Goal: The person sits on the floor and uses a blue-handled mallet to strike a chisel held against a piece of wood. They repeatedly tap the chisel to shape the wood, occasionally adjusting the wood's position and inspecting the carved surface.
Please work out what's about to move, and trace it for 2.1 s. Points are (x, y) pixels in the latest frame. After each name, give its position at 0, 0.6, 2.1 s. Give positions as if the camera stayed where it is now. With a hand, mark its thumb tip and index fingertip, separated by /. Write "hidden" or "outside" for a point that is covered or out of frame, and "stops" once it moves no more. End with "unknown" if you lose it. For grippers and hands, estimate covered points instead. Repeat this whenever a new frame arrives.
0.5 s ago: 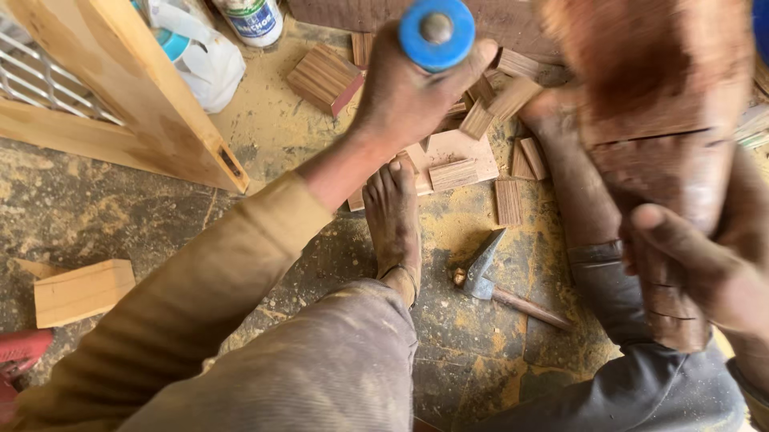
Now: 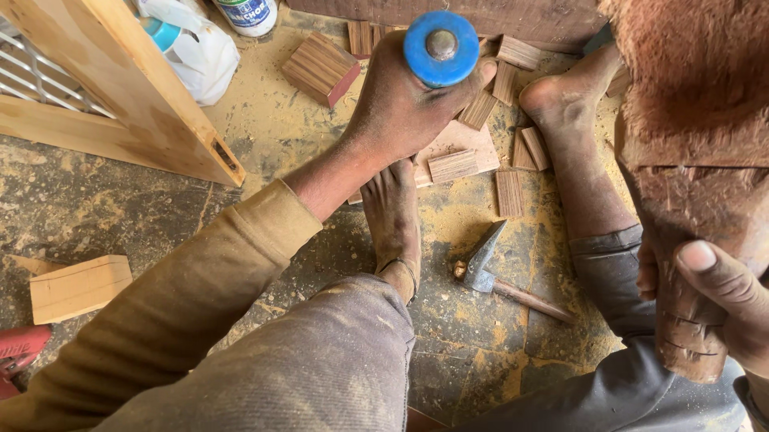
wooden mallet: (697, 168) (732, 187) (437, 288)
right hand: (694, 256)/(654, 263) (683, 261)/(652, 244) (611, 207)/(643, 160)

